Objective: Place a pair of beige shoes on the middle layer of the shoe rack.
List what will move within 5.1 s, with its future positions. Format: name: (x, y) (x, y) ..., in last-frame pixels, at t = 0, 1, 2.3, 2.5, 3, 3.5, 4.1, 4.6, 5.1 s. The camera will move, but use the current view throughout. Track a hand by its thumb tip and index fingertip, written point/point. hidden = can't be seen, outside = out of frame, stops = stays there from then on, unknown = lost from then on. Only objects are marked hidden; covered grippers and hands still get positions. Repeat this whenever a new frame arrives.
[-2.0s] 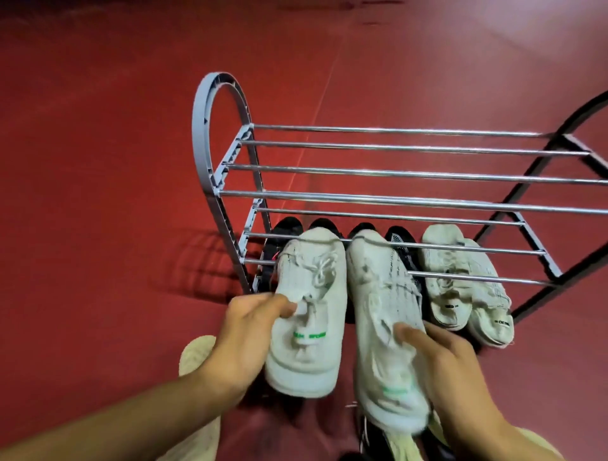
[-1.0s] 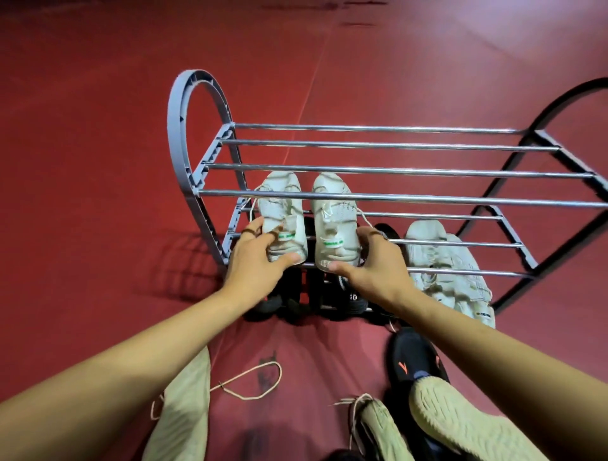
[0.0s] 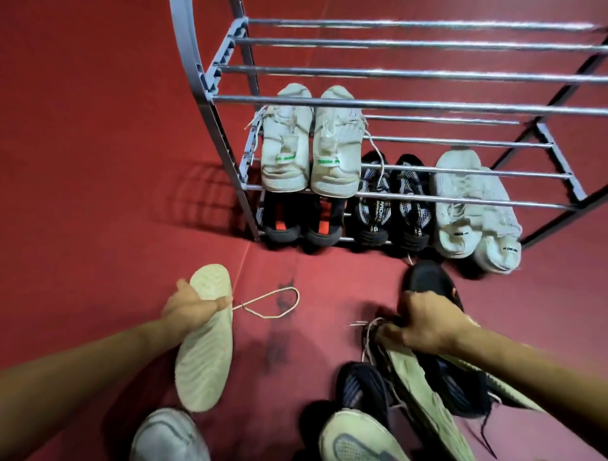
beige shoe with lime stripe: (205, 337) (303, 327) (297, 328) (297, 328) (327, 324) (339, 367) (344, 334) (525, 282) (487, 141)
beige shoe with lime stripe: (499, 385) (499, 385) (422, 333) (426, 333) (417, 322) (324, 318) (308, 325) (434, 260) (431, 130)
beige shoe with pink stripes: (423, 399) (426, 286) (392, 328) stops
left hand: (233, 300)/(185, 286) (289, 328)/(292, 319) (294, 341)/(280, 322) (294, 340)/(278, 323) (314, 326)/(303, 330) (290, 316)/(290, 337) (286, 332)/(283, 357) (381, 258)/(362, 281) (408, 130)/(404, 140)
right hand: (377, 322)/(407, 316) (468, 319)/(482, 331) (439, 422)/(431, 386) (446, 406)/(452, 376) (423, 314)/(441, 330) (332, 305)/(345, 321) (346, 330)/(364, 349) (559, 294)/(567, 316) (515, 138)/(507, 166)

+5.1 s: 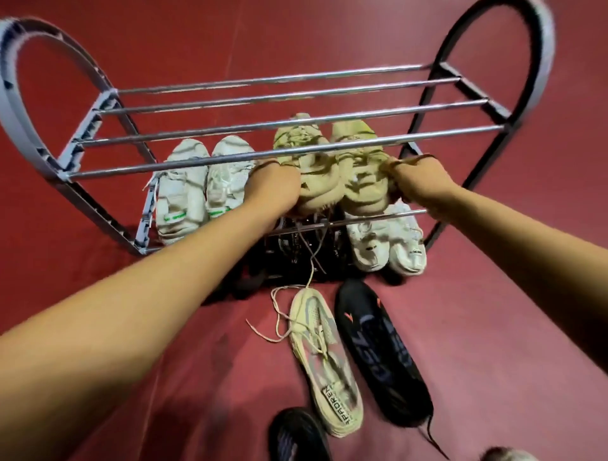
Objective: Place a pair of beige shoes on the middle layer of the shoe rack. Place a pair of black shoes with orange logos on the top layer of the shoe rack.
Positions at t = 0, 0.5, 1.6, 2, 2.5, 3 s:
beige shoe with lime stripe: (361, 166) (347, 178) (329, 188) (317, 190) stops
beige shoe with lime stripe: (308, 166) (298, 188) (286, 182) stops
black shoe with orange logos: (297, 435) (297, 435) (297, 435) (297, 435) (294, 436) (205, 356)
left hand: (288, 169)/(292, 178) (337, 240)/(320, 199) (298, 230)/(288, 202) (268, 348)/(262, 334) (293, 441)/(278, 446) (182, 338)/(184, 356)
right hand: (381, 161)/(383, 184) (338, 223)/(354, 185) (328, 233)/(346, 201) (370, 285)/(384, 279) (348, 352)/(383, 301) (378, 349)/(390, 327)

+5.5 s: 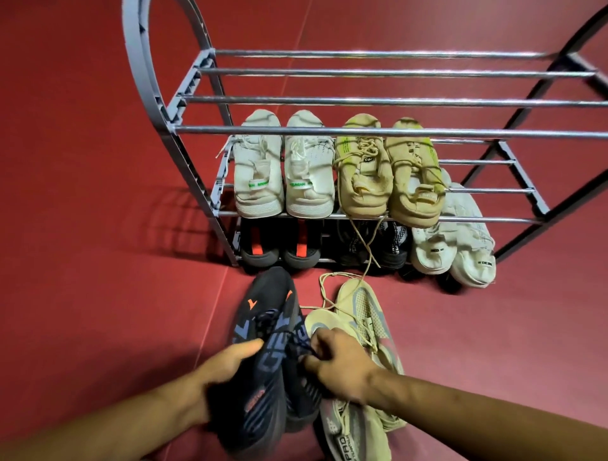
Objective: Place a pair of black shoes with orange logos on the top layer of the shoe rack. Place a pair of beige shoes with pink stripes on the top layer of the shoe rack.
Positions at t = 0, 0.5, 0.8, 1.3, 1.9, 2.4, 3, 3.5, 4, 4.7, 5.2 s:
black shoe with orange logos: (257, 359) (313, 254) (285, 101) (266, 86) (248, 68) (235, 60) (219, 69) stops
black shoe with orange logos: (300, 375) (402, 332) (407, 92) (341, 75) (319, 66) (304, 65) (298, 66) stops
beige shoe with pink stripes: (372, 333) (372, 333) (372, 333) (372, 333) (372, 333) (372, 333) (372, 333) (372, 346) (360, 373) (315, 366) (315, 366)
beige shoe with pink stripes: (350, 409) (350, 409) (350, 409) (350, 409) (350, 409) (350, 409) (350, 409) (347, 402) (298, 423) (401, 380) (401, 419)
left hand: (268, 352)/(284, 374) (289, 316)/(302, 241) (295, 44)/(303, 51) (237, 7)/(247, 53) (277, 108)/(253, 81) (255, 95)/(246, 51) (268, 201)/(253, 166) (314, 383)/(362, 339) (251, 386)/(249, 385) (395, 365)/(379, 380) (417, 391)/(408, 364)
right hand: (300, 358)/(316, 356) (384, 307)/(366, 278) (421, 58)/(416, 86) (365, 40)/(369, 80) (309, 104)/(328, 73) (299, 105)/(321, 78) (376, 201)/(371, 184) (367, 360)/(387, 363) (368, 394)/(371, 385) (438, 336)/(403, 371) (403, 436)/(408, 389)

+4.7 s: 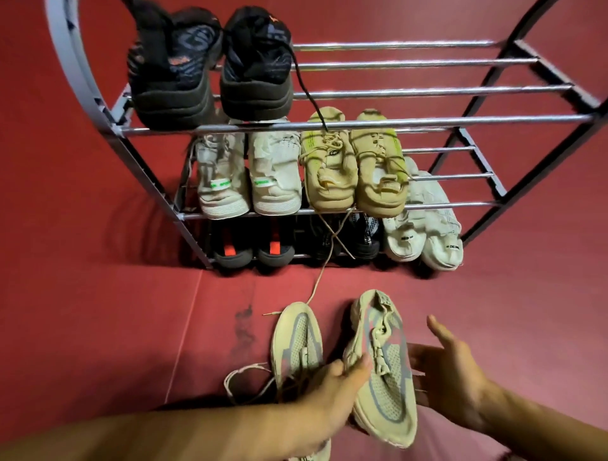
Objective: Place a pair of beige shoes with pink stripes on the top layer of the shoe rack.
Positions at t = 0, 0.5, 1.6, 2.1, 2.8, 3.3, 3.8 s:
beige shoe with pink stripes: (297, 361) (297, 361) (305, 389) (300, 387) (374, 197) (413, 52) (420, 45)
beige shoe with pink stripes: (382, 366) (383, 403) (355, 395) (352, 393) (509, 211) (495, 55) (507, 55)
left hand: (374, 352)/(361, 368) (395, 374)/(386, 350) (265, 345)/(262, 355) (330, 415)/(285, 395) (390, 250)/(368, 227) (412, 56)/(401, 62) (473, 100)/(425, 61)
right hand: (415, 320)/(384, 357) (385, 419)/(388, 374) (360, 384)/(386, 410) (362, 383)/(378, 404) (557, 149)/(517, 207) (524, 7)/(535, 54) (485, 121)/(507, 73)

